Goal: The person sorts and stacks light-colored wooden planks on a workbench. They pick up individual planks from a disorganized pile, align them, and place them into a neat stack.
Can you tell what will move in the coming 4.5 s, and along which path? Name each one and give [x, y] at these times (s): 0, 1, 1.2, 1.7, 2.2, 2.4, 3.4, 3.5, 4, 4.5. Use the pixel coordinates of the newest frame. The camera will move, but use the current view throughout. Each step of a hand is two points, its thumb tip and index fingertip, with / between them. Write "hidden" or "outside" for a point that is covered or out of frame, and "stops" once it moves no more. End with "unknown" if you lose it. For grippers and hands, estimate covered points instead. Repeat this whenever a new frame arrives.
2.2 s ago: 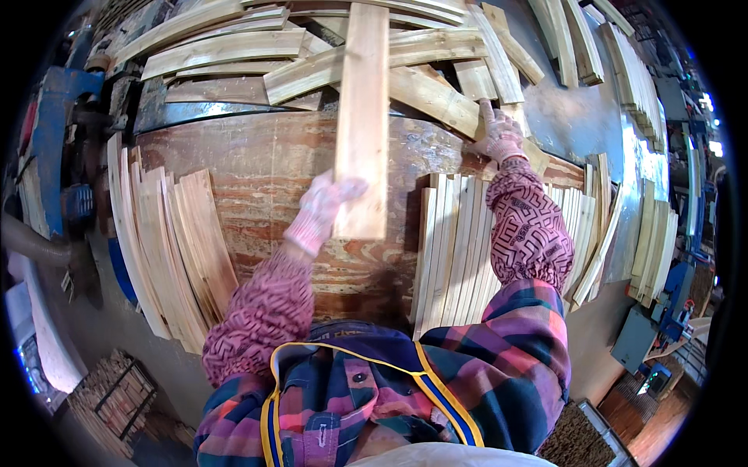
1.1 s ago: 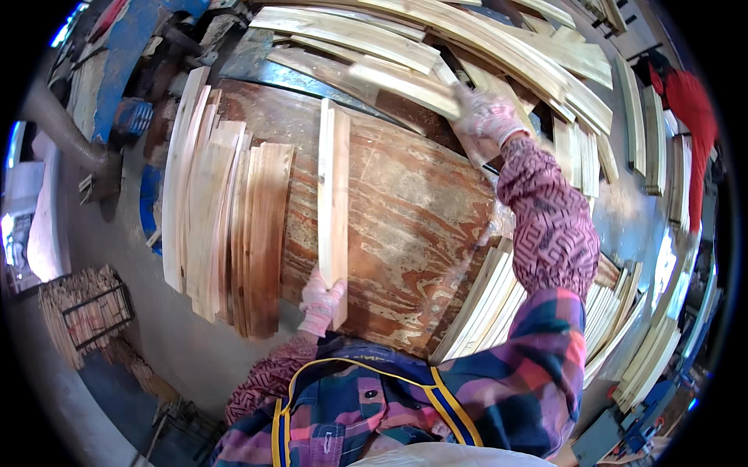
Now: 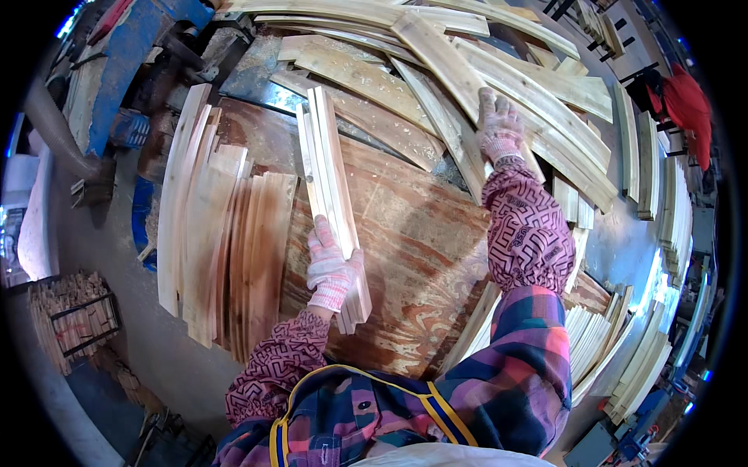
light wooden plank: [465, 88] [414, 180] [341, 229] hidden hidden hidden hidden hidden hidden hidden
yellowish wooden plank: [372, 85] [372, 85] [372, 85] [370, 111] [350, 185] [363, 216] [342, 257] [342, 257] hidden hidden
brownish wooden plank: [360, 119] [360, 119] [360, 119] [360, 119] [360, 119] [360, 119] [422, 271] [421, 280] [406, 282] [292, 237]
bundle of pale planks: [332, 208] [331, 212] [327, 230] [328, 222] [320, 237] [318, 236] [323, 246] [321, 246] [321, 250] [358, 225]
left hand: [357, 253]/[313, 217] [359, 257]/[312, 219] [358, 276]/[308, 242] [361, 265]/[315, 233] [345, 280]/[304, 246] [347, 278]/[303, 246] [351, 270]/[303, 237] [348, 268]/[301, 236] [352, 275]/[305, 241] [372, 301]/[341, 268]
right hand: [471, 124]/[483, 92] [432, 242]/[433, 233] [359, 305]/[368, 298] [402, 139]/[401, 115] [367, 233]/[375, 225] [370, 277]/[375, 260] [440, 289]/[433, 284] [429, 294]/[423, 289] [409, 309]/[408, 301] [300, 293]/[306, 285]

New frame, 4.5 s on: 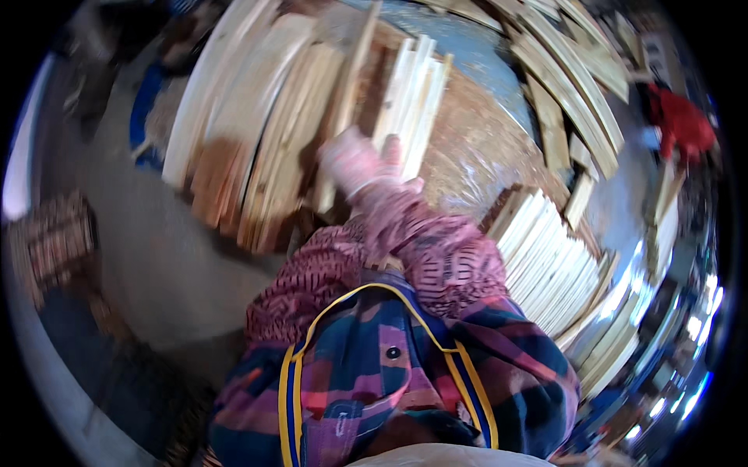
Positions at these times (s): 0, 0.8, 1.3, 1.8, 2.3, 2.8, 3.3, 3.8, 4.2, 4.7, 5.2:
brownish wooden plank: [347, 105] [328, 104] hidden hidden hidden hidden hidden hidden hidden hidden hidden
pale wooden plank: hidden [538, 55] [454, 86] [454, 86] hidden hidden hidden hidden hidden hidden hidden
pale wooden plank: hidden hidden [546, 64] [441, 110] [411, 103] hidden hidden hidden hidden hidden hidden
pale wooden plank: hidden hidden [577, 65] [577, 65] [549, 56] [418, 105] hidden hidden hidden hidden hidden
pinkish pale plank: hidden hidden hidden hidden hidden [559, 62] [578, 120] [304, 78] [313, 115] [322, 134] [322, 134]
wide tan plank: hidden hidden [533, 100] [533, 100] [533, 100] [533, 100] [533, 100] [518, 80] [519, 80] [512, 127] [439, 126]
bundle of pale planks: [409, 111] [368, 112] [370, 107] [384, 105] [376, 107] [381, 105] [396, 111] [389, 117] [389, 117] [395, 123] [405, 124]
left hand: [414, 182]/[388, 145] [390, 151]/[361, 103] [392, 160]/[358, 110] [408, 150]/[372, 100] [398, 157]/[370, 106] [404, 161]/[372, 105] [421, 154]/[390, 99] [283, 135]/[259, 129] [313, 157]/[291, 132] [375, 154]/[342, 125] [390, 159]/[358, 127]
right hand: [336, 168]/[344, 162] [547, 98]/[553, 86] [531, 60]/[539, 48] [461, 97]/[460, 92] [559, 89]/[569, 75] [510, 59]/[510, 50] [592, 195]/[605, 162] [506, 113]/[532, 96] [509, 107]/[533, 88] [507, 122]/[506, 123] [444, 232]/[450, 211]

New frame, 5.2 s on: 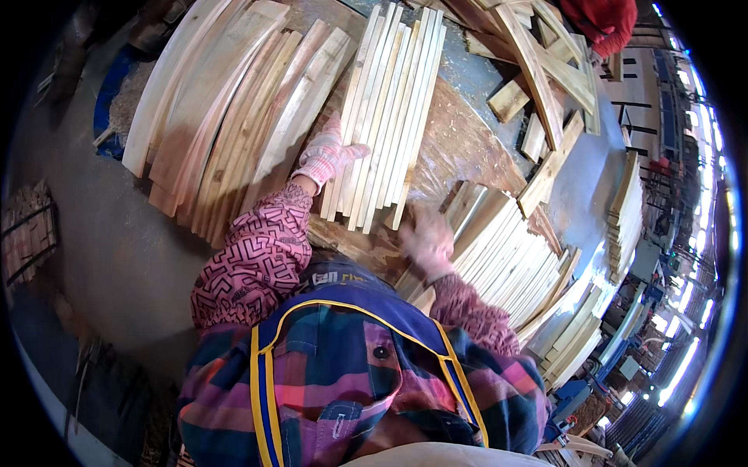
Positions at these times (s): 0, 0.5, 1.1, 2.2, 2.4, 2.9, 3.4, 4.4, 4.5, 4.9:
bundle of pale planks: [386, 117] [388, 111] [392, 187] [363, 212] [368, 195] [381, 185] [356, 196] [373, 227] [404, 235] [503, 308]
left hand: [366, 150]/[337, 115] [373, 152]/[341, 110] [357, 235]/[334, 181] [338, 221]/[325, 180] [359, 232]/[337, 169] [360, 226]/[343, 171] [307, 166]/[327, 164] [347, 248]/[338, 185] [383, 269]/[376, 198] [502, 324]/[498, 275]
right hand: [414, 229]/[421, 209] [399, 149]/[424, 154] [409, 233]/[410, 236] [380, 307]/[387, 298] [393, 254]/[411, 238] [379, 218]/[428, 208] [374, 223]/[384, 208] [389, 261]/[404, 265] [416, 274]/[425, 277] [525, 333]/[518, 336]

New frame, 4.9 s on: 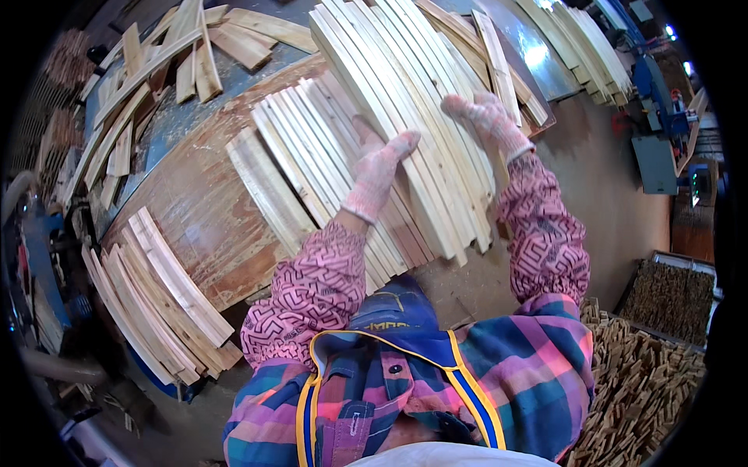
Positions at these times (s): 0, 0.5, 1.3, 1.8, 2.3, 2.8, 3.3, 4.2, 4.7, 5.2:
bundle of pale planks: [415, 123] [390, 132] stops
tan wooden plank: hidden [469, 138] [459, 128] [475, 115] [471, 122] [462, 120] [462, 120] hidden hidden hidden
pale wooden plank: hidden hidden [543, 114] [543, 114] [543, 114] [543, 114] [509, 106] [457, 123] hidden hidden
light wooden plank: hidden hidden hidden hidden hidden hidden [482, 64] [490, 96] [470, 105] hidden
left hand: [405, 134]/[358, 124] [307, 164]/[276, 148] [264, 186]/[264, 192] [266, 190]/[267, 204] [266, 189]/[267, 203] [266, 191]/[270, 203] [265, 192]/[274, 204] [260, 197]/[273, 210] [299, 209]/[287, 199] [332, 264]/[330, 256]
right hand: [446, 100]/[469, 109] [529, 147]/[518, 143] [504, 199]/[505, 198] [515, 188]/[526, 179] [517, 188]/[513, 188] [512, 216]/[501, 196] [523, 167]/[528, 159] [544, 147]/[549, 152] [479, 144]/[487, 136] [451, 129]/[443, 117]

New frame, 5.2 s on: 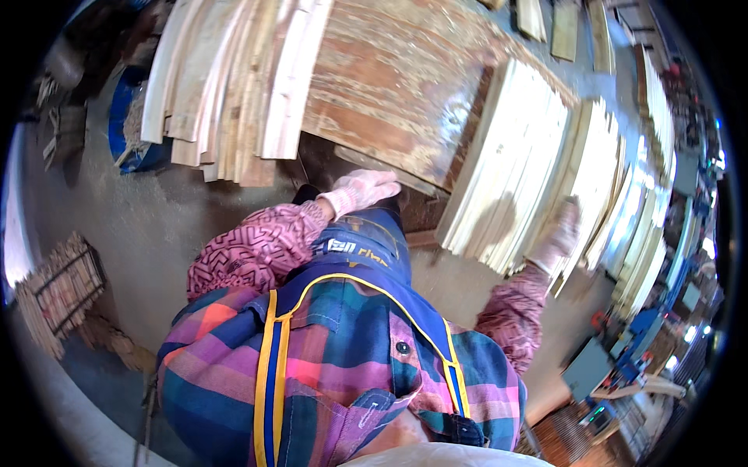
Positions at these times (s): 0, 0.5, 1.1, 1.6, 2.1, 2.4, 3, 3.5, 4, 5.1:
pinkish pale plank: [294, 76] [294, 76] [311, 54] [265, 51] [262, 40] hidden hidden hidden hidden hidden
small bunch of tan planks: [245, 93] [245, 93] [286, 67] [247, 59] [237, 52] stops
pinkish wooden plank: hidden hidden hidden hidden outside outside outside outside [341, 27] [166, 55]
knotty tan plank: hidden hidden hidden hidden outside outside outside [433, 17] [385, 28] [338, 40]
left hand: [393, 188]/[392, 179] [212, 184]/[223, 199] [287, 184]/[275, 170] [233, 165]/[227, 177] [324, 124]/[316, 120] [309, 42]/[293, 22] [314, 62]/[306, 46] outside [335, 78]/[332, 64] [196, 143]/[201, 128]
right hand: [574, 212]/[575, 198] [317, 84]/[319, 87] [290, 81]/[294, 86] [238, 96]/[260, 89] outside outside outside [447, 77]/[441, 70] [380, 80]/[393, 83] [348, 4]/[349, 7]

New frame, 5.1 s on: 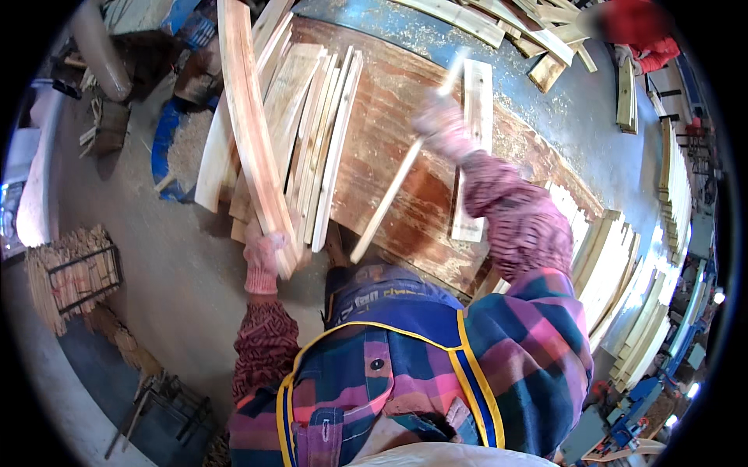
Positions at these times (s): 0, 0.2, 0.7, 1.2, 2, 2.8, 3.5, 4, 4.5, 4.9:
pinkish wooden plank: [251, 134] [313, 132] [376, 139] [379, 127] [381, 86] hidden hidden hidden hidden hidden
knotty tan plank: [409, 158] [347, 135] [343, 145] [343, 145] hidden hidden hidden hidden hidden hidden
knotty whitish plank: [475, 149] [475, 149] [463, 128] [407, 102] [408, 52] hidden hidden hidden hidden hidden
whitish wooden plank: [450, 14] [450, 14] [450, 14] outside [416, 33] hidden hidden hidden hidden hidden
whitish wooden plank: hidden hidden hidden hidden outside [394, 72] hidden hidden hidden hidden
small bundle of whitish planks: hidden hidden hidden hidden hidden [386, 83] [378, 98] [382, 101] [382, 103] [401, 111]
tan wooden plank: hidden hidden hidden hidden hidden outside [422, 62] [395, 102] [395, 104] hidden
golden-brown wooden plank: hidden hidden hidden hidden hidden outside outside outside [441, 74] [466, 101]
left hand: [280, 235]/[280, 215] [319, 242]/[326, 211] [366, 208]/[365, 179] [395, 188]/[371, 155] [422, 124]/[376, 95] [406, 121]/[367, 88] [397, 136]/[357, 101] [402, 133]/[366, 97] [403, 128]/[368, 97] [437, 120]/[401, 85]
right hand: [422, 121]/[422, 125] [334, 139]/[331, 130] [437, 165]/[451, 151] [462, 34]/[470, 17] [454, 24]/[452, 11] [442, 37]/[446, 15] [438, 95]/[430, 102] [451, 30]/[454, 11] [469, 146]/[463, 134] [479, 183]/[463, 185]

